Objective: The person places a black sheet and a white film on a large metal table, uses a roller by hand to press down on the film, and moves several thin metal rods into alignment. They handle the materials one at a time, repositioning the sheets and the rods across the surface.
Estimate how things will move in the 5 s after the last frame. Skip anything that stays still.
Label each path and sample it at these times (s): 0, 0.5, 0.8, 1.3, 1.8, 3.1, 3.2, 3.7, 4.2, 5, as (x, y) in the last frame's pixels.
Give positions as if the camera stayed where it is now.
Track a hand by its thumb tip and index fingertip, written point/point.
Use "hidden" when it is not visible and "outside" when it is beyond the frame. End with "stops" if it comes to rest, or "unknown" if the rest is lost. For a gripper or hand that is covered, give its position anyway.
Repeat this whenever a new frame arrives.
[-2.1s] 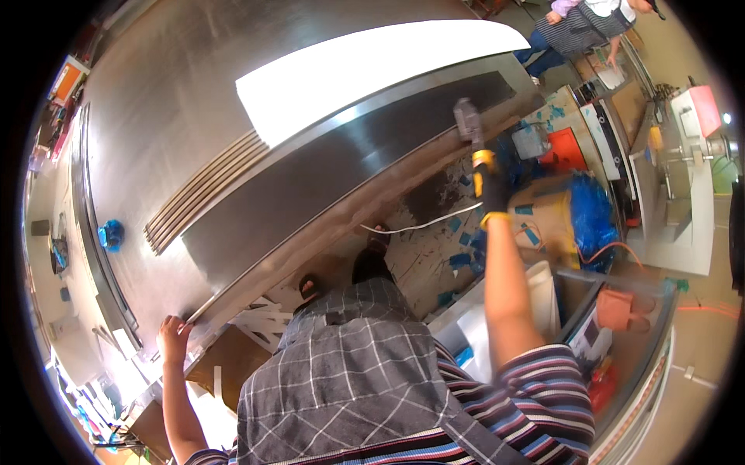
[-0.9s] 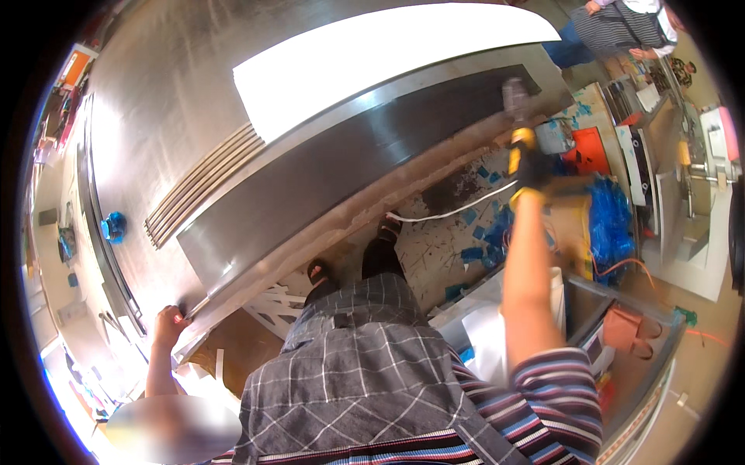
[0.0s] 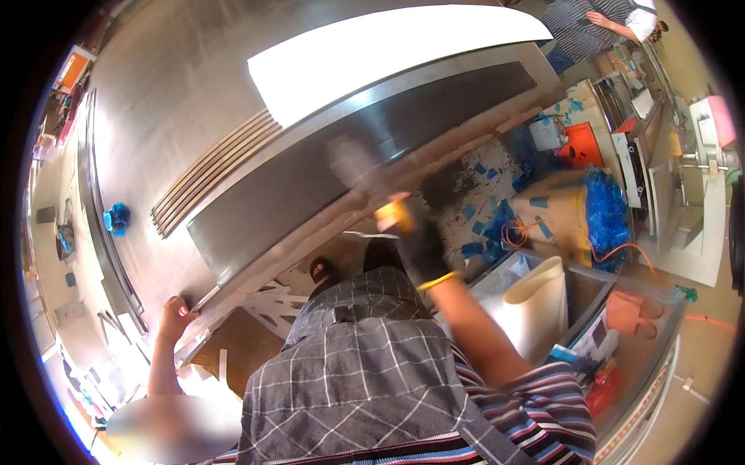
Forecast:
yellow-handled pressing iron: (375, 192) (469, 140) (225, 284) (517, 116) (547, 114) (565, 102) stops
black sheet attached to a metal rod: (349, 145) (355, 145) (362, 142) (368, 159) (362, 172) (280, 208) (160, 317) (230, 52) outside hidden
left hand: (196, 318)/(185, 315) (196, 319)/(183, 314) (195, 308)/(181, 303) (191, 322)/(180, 315) (183, 330)/(175, 324) (192, 315)/(183, 314) (194, 321)/(185, 320) (154, 255)/(141, 263) (335, 149)/(321, 148) (177, 227)/(177, 231)
right hand: (385, 221)/(394, 198) (480, 165)/(483, 155) (250, 294)/(250, 273) (505, 145)/(509, 138) (540, 133)/(549, 134) (215, 307)/(213, 264) (270, 243)/(293, 203) (436, 49)/(411, 67) (517, 59)/(506, 69) (279, 163)/(280, 119)

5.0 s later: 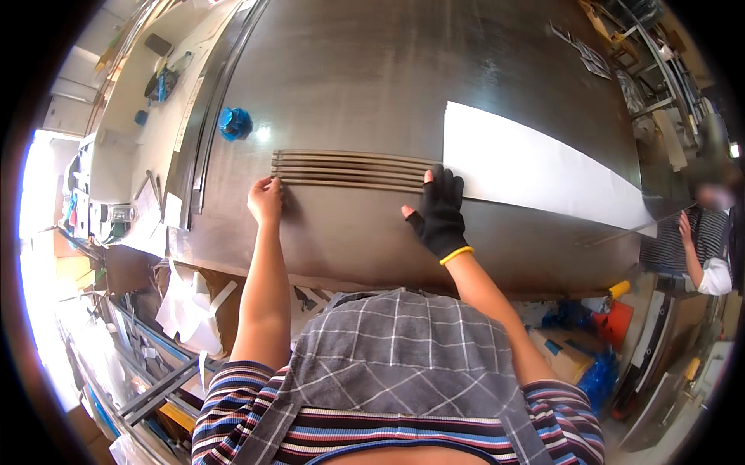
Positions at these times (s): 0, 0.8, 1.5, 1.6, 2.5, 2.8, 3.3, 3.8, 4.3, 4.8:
black sheet attached to a metal rod: (355, 184) (476, 223) (424, 247) (423, 249) (334, 232) (342, 227) (327, 204) (469, 228) stops
white backing film: (541, 172) (504, 214) (475, 233) (473, 236) (444, 247) (447, 253) (452, 233) (464, 239) (702, 311) (494, 135)
left hand: (277, 179)/(274, 181) (220, 228)/(219, 226) (224, 260)/(217, 254) (229, 259)/(220, 254) (296, 254)/(285, 250) (300, 254)/(287, 249) (258, 259)/(250, 253) (402, 223)/(401, 230) (501, 251)/(497, 240) (426, 212)/(418, 196)
right hand: (408, 207)/(431, 175) (464, 226)/(453, 243) (574, 240)/(593, 235) (581, 240)/(598, 236) (311, 279)/(316, 251) (328, 253)/(334, 248) (601, 304)/(604, 305) (411, 279)/(433, 254) (651, 322)/(653, 327) (606, 259)/(612, 261)

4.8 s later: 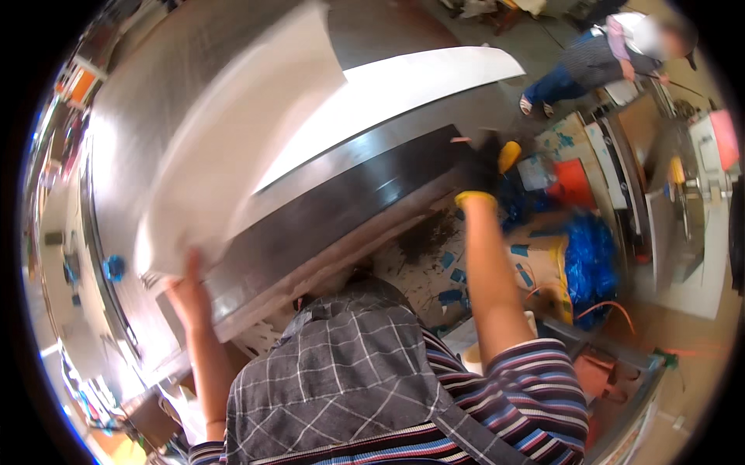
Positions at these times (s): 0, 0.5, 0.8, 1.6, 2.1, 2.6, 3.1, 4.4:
yellow-handled pressing iron: (511, 149) (516, 186) (408, 225) (414, 199) (388, 203) (268, 269) (467, 155) (239, 285)
black sheet attached to a metal rod: (338, 203) (338, 203) (317, 192) (316, 191) (318, 189) (310, 192) (314, 193) (300, 195)
white backing film: (227, 139) (147, 407) hidden hidden hidden hidden hidden hidden
left hand: (192, 252)/(189, 242) (167, 419)/(163, 427) (180, 335)/(169, 326) stops
right hand: (469, 138)/(485, 136) (498, 194)/(505, 199) (404, 241)/(425, 233) (417, 215)/(425, 202) (410, 219)/(413, 206) (288, 287)/(295, 269) (473, 170)/(479, 169) (265, 304)/(267, 283)

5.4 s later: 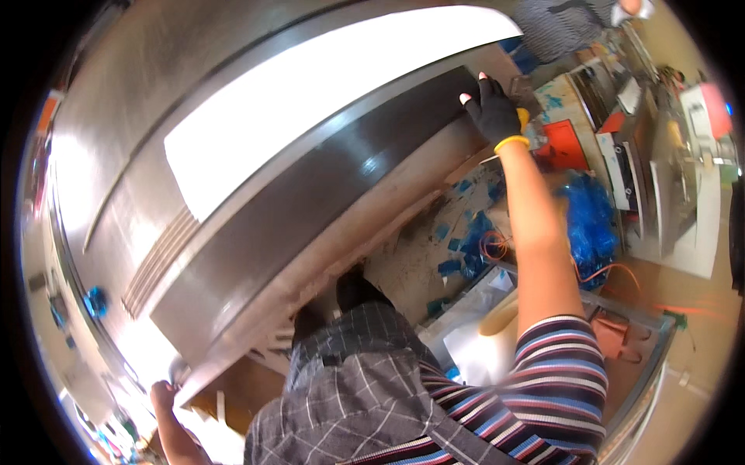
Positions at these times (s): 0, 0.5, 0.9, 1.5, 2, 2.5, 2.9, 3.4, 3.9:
black sheet attached to a metal rod: (312, 195) (219, 292) (192, 341) (147, 413) (312, 48) hidden hidden hidden hidden
black sheet attached to a metal rod: hidden hidden hidden hidden hidden (180, 262) (181, 260) (219, 223) (286, 252)
white backing film: hidden hidden hidden hidden hidden (253, 104) (253, 104) (247, 117) (249, 228)
left hand: (171, 385)/(169, 388) (180, 379)/(173, 381) (183, 368)/(173, 368) (137, 342)/(128, 348) (261, 237)/(249, 237) (152, 295)/(150, 297) (146, 297)/(147, 298) (130, 328)/(131, 328) (173, 365)/(157, 359)
right hand: (472, 91)/(495, 75) (265, 284)/(257, 252) (190, 374)/(174, 341) (304, 148)/(279, 164) (473, 69)/(448, 82) (317, 112)/(337, 75) (215, 245)/(202, 201) (326, 127)/(295, 148) (289, 232)/(303, 192)

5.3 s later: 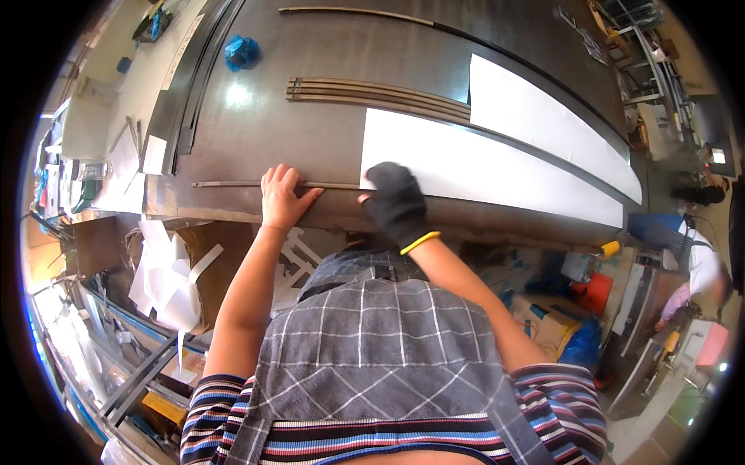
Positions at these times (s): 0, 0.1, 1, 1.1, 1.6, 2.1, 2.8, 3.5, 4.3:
yellow-handled pressing iron: (615, 246) (615, 246) (615, 246) (615, 246) (615, 246) (615, 246) (598, 241) (496, 227) (613, 245)
black sheet attached to a metal rod: (338, 186) (345, 183) (397, 153) (424, 161) (422, 175) (422, 175) (422, 175) (470, 152) (492, 162)
white backing film: (501, 172) (499, 171) (512, 174) (545, 201) (554, 209) (680, 293) (139, 158) hidden hidden
left hand: (315, 189)/(299, 182) (318, 189)/(301, 182) (279, 200)/(263, 195) (260, 201)/(247, 196) (501, 207)/(497, 197) (551, 224)/(537, 214) (141, 190)/(137, 190) (245, 156)/(238, 149) (262, 161)/(256, 156)
right hand: (360, 198)/(365, 177) (371, 187)/(375, 177) (535, 209)/(537, 205) (580, 262)/(585, 263) (481, 208)/(502, 197) (675, 294)/(675, 282) (584, 234)/(582, 249) (482, 247)/(496, 237) (605, 249)/(599, 254)

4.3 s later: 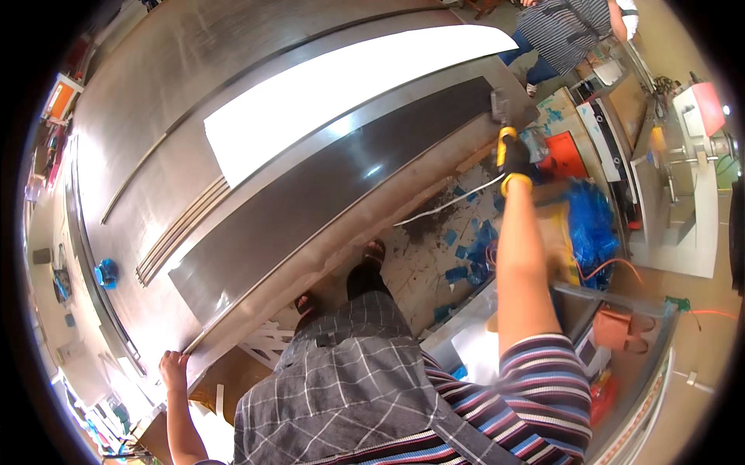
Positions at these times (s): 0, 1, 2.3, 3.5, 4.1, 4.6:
yellow-handled pressing iron: (504, 126) (411, 172) (498, 116) (502, 103) (486, 106) (486, 106)
black sheet attached to a metal rod: (332, 184) (315, 199) (327, 192) (325, 196) (298, 201) (280, 210)
right hand: (503, 135)/(506, 143) (418, 200)/(428, 190) (508, 118)/(501, 126) (499, 109)/(506, 122) (352, 192)/(349, 152) (197, 347)/(184, 314)

